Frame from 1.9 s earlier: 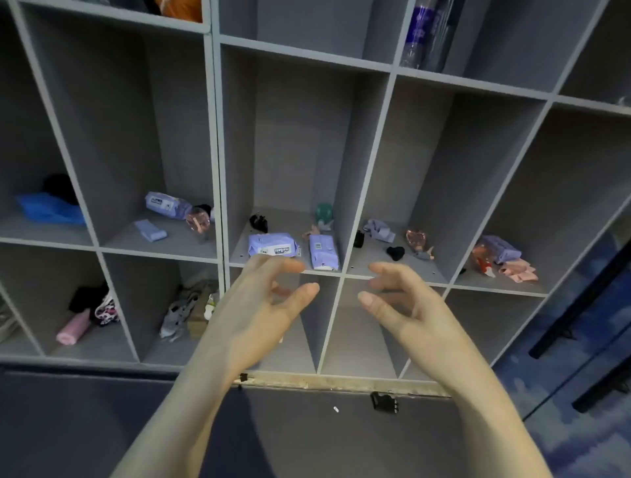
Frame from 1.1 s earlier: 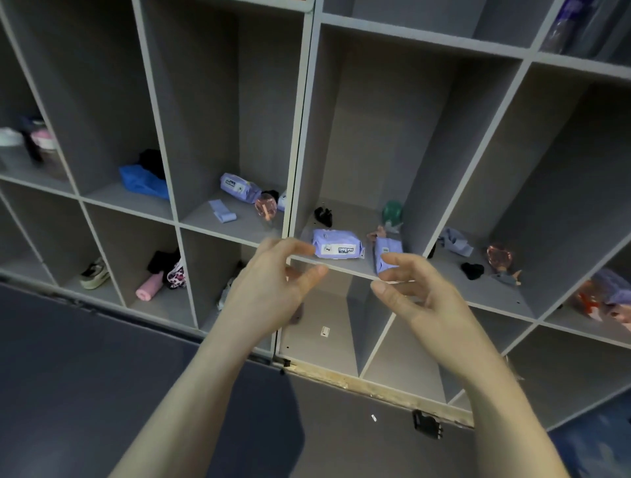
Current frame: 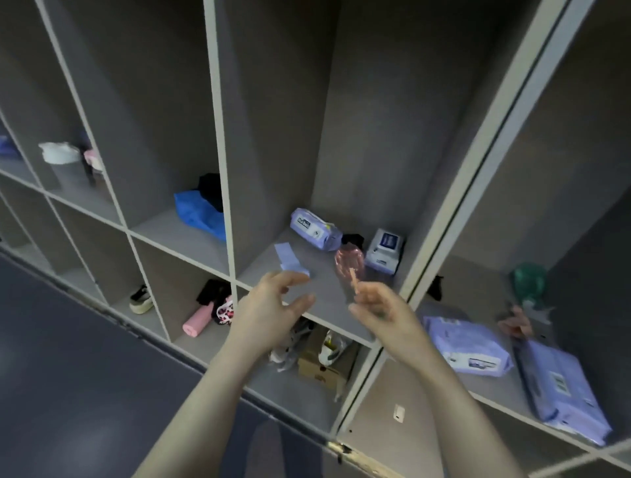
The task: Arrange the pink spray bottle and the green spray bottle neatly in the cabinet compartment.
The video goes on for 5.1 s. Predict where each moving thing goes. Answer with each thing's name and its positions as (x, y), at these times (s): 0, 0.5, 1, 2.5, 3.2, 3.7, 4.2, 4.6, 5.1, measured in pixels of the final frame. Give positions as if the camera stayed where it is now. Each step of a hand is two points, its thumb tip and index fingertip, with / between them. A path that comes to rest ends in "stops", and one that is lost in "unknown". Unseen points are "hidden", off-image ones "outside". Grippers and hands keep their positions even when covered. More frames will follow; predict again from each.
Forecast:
pink spray bottle with grey trigger: (350, 264) (350, 264) (344, 250) (340, 283) stops
left hand: (313, 294)/(310, 277) (297, 253)/(299, 239) (323, 248)/(333, 232) (343, 232)/(353, 214) (541, 305)/(565, 282) (508, 312)/(501, 294) (492, 331)/(474, 310) (487, 328)/(475, 326) (497, 325)/(477, 321)
right hand: (347, 307)/(349, 288) (341, 288)/(366, 280) (357, 248)/(363, 254) (372, 233)/(377, 223) (593, 331)/(592, 314) (557, 327)/(556, 308) (538, 310)/(534, 304) (534, 321)/(530, 301) (550, 290)/(547, 282)

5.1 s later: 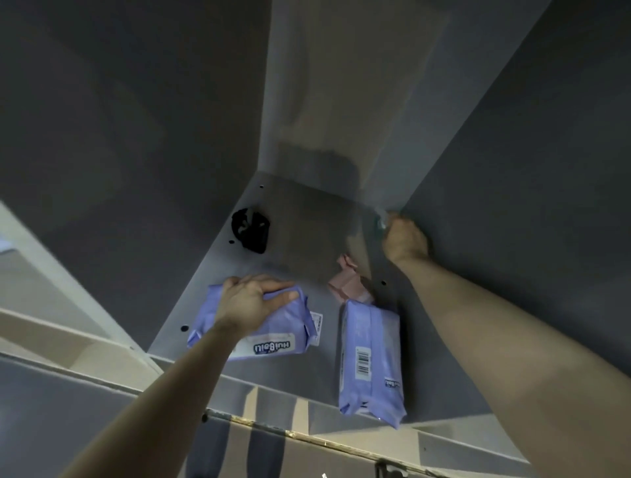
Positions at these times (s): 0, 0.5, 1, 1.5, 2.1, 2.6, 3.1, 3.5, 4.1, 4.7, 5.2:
green spray bottle: (382, 226) (393, 268) (398, 269) (398, 269) hidden hidden hidden hidden hidden hidden hidden
pink spray bottle with grey trigger: (578, 343) (578, 343) (578, 343) (578, 343) (578, 343) (578, 343) (584, 334) (596, 361) (621, 384) outside outside
left hand: (297, 295)/(294, 281) (297, 292)/(294, 281) (385, 250)/(386, 183) outside outside (538, 428)/(495, 383) (513, 439)/(490, 390) (507, 436)/(493, 391) (502, 437)/(487, 390) outside outside
right hand: (390, 229)/(391, 218) (412, 236)/(428, 225) (411, 305)/(438, 238) outside outside (603, 423)/(586, 402) (589, 415)/(559, 366) (587, 415)/(571, 372) outside outside outside

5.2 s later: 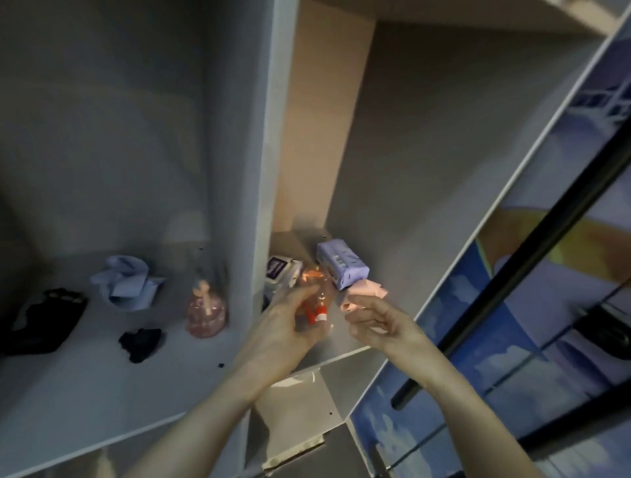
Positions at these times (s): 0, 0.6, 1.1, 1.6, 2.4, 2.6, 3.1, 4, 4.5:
left hand: (328, 320)/(325, 282) (320, 291)/(315, 303) (307, 286)/(315, 312) (299, 251)/(314, 263) (284, 280)/(312, 260) (305, 236)/(316, 248) (307, 250)/(299, 240) (213, 332)/(191, 305) outside
right hand: (347, 332)/(345, 306) (340, 329)/(328, 304) unknown

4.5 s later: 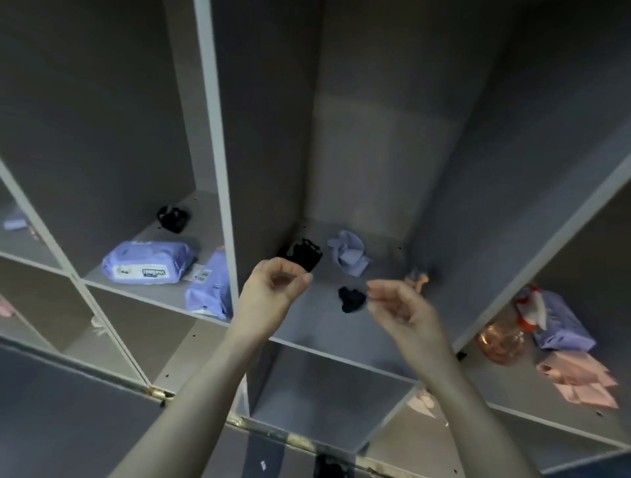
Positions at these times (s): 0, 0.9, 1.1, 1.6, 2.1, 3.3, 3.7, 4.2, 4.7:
pink spray bottle with grey trigger: (414, 289) (414, 289) (398, 297) (399, 300) (367, 330) (484, 393) (501, 381) (492, 386) (351, 402)
peach-pink spray bottle with red and white trigger: (504, 338) (504, 338) (504, 338) (504, 338) (504, 338) (513, 343) (509, 343) (571, 384) (416, 396)
left hand: (311, 277)/(306, 277) (317, 247)/(318, 240) (340, 249)/(337, 225) (367, 259)/(371, 242) (381, 304)/(382, 296) (519, 365)/(513, 362) (555, 350)/(547, 349) (547, 357)/(528, 362) (398, 349)/(375, 368)
right hand: (368, 308)/(366, 290) (373, 271)/(393, 247) (406, 271)/(427, 254) (408, 274)/(419, 270) (396, 303)/(390, 293) (524, 329)/(539, 296) (526, 313)/(525, 320) (610, 353)/(581, 348) (430, 358)/(406, 357)

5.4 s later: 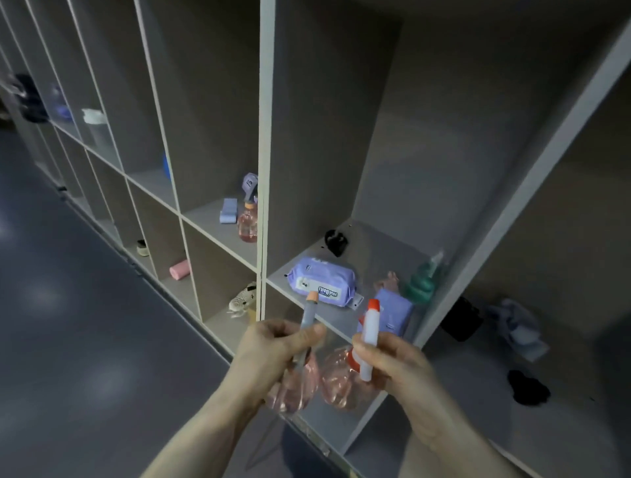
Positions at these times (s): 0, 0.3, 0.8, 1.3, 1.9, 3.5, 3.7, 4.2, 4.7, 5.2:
green spray bottle: (422, 285) (422, 285) (422, 285) (422, 285) (422, 285) (422, 285) (422, 285) (420, 276) (418, 266) (414, 268)
pink spray bottle with grey trigger: (294, 382) (293, 313) (334, 231) (348, 239) (347, 243) (370, 248) (371, 248) (369, 251) stops
peach-pink spray bottle with red and white trigger: (346, 376) (336, 317) (363, 248) (376, 242) (372, 253) (391, 258) stops
left hand: (328, 325)/(311, 348) (320, 265)/(308, 282) (357, 199)/(348, 212) (366, 219)/(363, 223) (361, 222)/(363, 221) (392, 227)/(382, 238) (394, 229)/(387, 235) (384, 234)/(387, 232) (384, 234)/(386, 229) (397, 244)/(402, 245)
right hand: (351, 345)/(347, 347) (339, 286)/(336, 290) (370, 227)/(371, 224) (386, 235)/(381, 233) (391, 252)/(387, 255) (412, 248)/(418, 258) (411, 248)/(417, 257) (437, 247)/(441, 249) (428, 248)/(438, 244) (422, 249)/(428, 247)

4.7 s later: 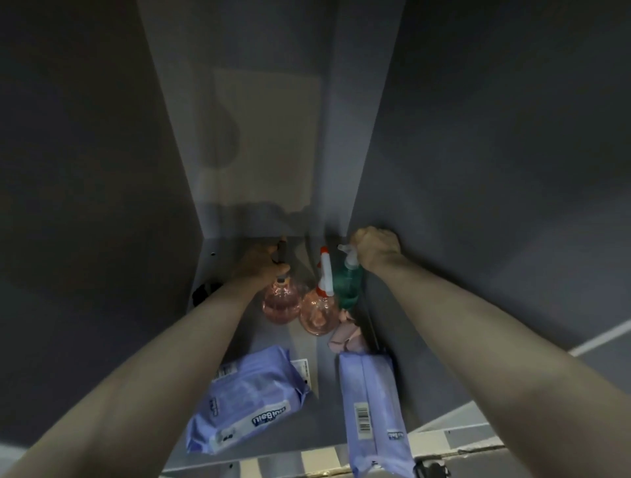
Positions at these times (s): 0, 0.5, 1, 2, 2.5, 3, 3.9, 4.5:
green spray bottle: (348, 282) (346, 289) (350, 288) (346, 294) (341, 306) stops
pink spray bottle with grey trigger: (282, 301) (286, 308) (286, 308) (274, 294) (273, 301) (272, 309) stops
peach-pink spray bottle with red and white trigger: (319, 309) (318, 305) (313, 293) (313, 288) (309, 294) (308, 301) (300, 319) (300, 319)
left hand: (287, 266)/(281, 253) (312, 272)/(315, 266) (319, 263)/(332, 250) (283, 243)/(273, 249) unknown
right hand: (353, 258)/(356, 243) (346, 262)/(346, 251) (355, 262)/(350, 242) (333, 233)/(339, 216) (322, 258)/(317, 239) (320, 269)/(323, 257) (272, 427)/(296, 335) outside

